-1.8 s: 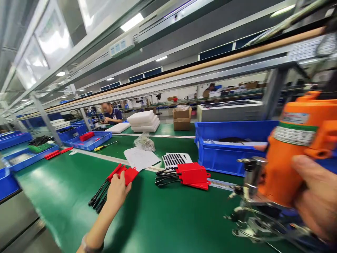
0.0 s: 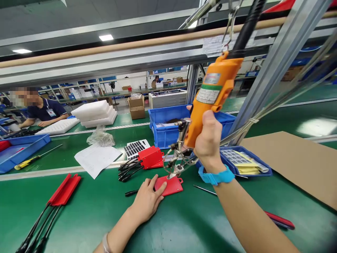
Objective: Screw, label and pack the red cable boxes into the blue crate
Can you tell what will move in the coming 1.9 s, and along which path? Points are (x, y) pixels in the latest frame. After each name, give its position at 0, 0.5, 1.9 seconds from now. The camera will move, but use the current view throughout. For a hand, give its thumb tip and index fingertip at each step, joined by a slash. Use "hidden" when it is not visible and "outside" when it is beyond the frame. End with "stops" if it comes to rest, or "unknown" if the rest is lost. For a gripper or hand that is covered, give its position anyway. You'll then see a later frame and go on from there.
orange electric screwdriver: (210, 102) (182, 125) (172, 124)
red cable box: (168, 186) (169, 185) (176, 187)
right hand: (208, 111)/(189, 111) (181, 128)/(172, 130) (171, 130)/(163, 133)

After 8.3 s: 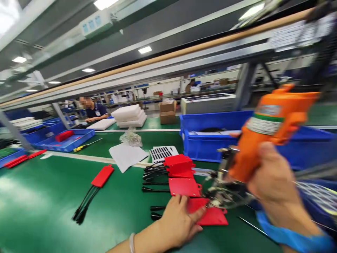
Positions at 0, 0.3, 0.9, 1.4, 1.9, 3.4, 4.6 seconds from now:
orange electric screwdriver: (263, 137) (251, 140) (237, 142) (279, 126) (268, 150) (252, 122) (264, 125)
red cable box: (206, 212) (209, 214) (209, 214) (208, 212) (207, 214) (220, 225) (219, 223)
left hand: (206, 234)/(207, 208) (202, 228)/(206, 209) (202, 226)/(207, 209) (203, 227)/(205, 206) (203, 228)/(205, 208) (205, 229)/(211, 213) (205, 232)/(212, 215)
right hand: (254, 139)/(234, 138) (244, 144)/(225, 137) (234, 146)/(218, 146) (273, 134)/(242, 130) (264, 156)/(240, 148) (251, 130)/(224, 127) (254, 139)/(227, 134)

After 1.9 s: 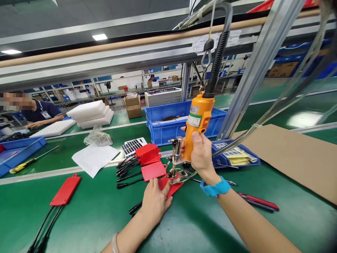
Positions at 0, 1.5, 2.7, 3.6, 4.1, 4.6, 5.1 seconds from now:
orange electric screwdriver: (197, 126) (186, 108) (192, 109) (191, 132) (191, 139) (222, 119) (207, 120)
red cable box: (171, 185) (179, 188) (178, 188) (164, 182) (165, 186) (153, 166) (154, 165)
left hand: (170, 197)/(170, 181) (171, 197)/(174, 183) (171, 199)/(174, 184) (173, 196)/(168, 180) (173, 197)/(169, 182) (146, 177)/(143, 162) (65, 197)/(60, 191)
right hand: (196, 131)/(184, 129) (186, 113)/(172, 114) (188, 120)/(174, 119) (188, 142)/(175, 138) (188, 148)/(174, 144) (227, 121)/(204, 123) (206, 127)/(195, 127)

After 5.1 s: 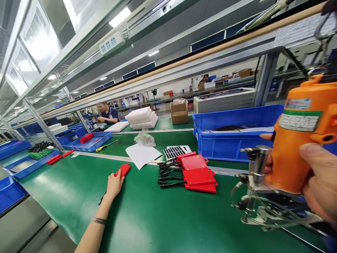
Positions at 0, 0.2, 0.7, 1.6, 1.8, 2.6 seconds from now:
orange electric screwdriver: (298, 137) (297, 138) (276, 143) (271, 148) (272, 148) (263, 154)
red cable box: (123, 171) (143, 168) (223, 213) (221, 212) stops
left hand: (122, 177)/(119, 171) (141, 177)/(140, 166) (215, 226)/(220, 210) (217, 228)/(220, 211) (217, 228)/(220, 212) (220, 232)/(219, 212)
right hand: (296, 146)/(272, 144) (294, 143)/(271, 140) (277, 152)/(250, 143) (270, 154)/(245, 149) (270, 154)/(245, 149) (259, 166)/(239, 165)

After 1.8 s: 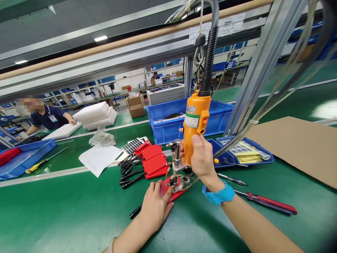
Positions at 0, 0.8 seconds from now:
orange electric screwdriver: (195, 127) (191, 133)
right hand: (194, 133)/(181, 131) (189, 144)/(178, 146)

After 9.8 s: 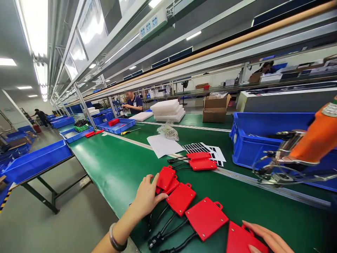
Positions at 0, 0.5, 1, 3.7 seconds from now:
red cable box: (172, 186) (172, 186) (174, 187) (165, 189)
red cable box: (165, 178) (151, 174) (151, 175) (150, 179)
left hand: (166, 194)/(159, 174) (149, 185)/(149, 171) (180, 223)/(190, 192) (150, 196)/(151, 177)

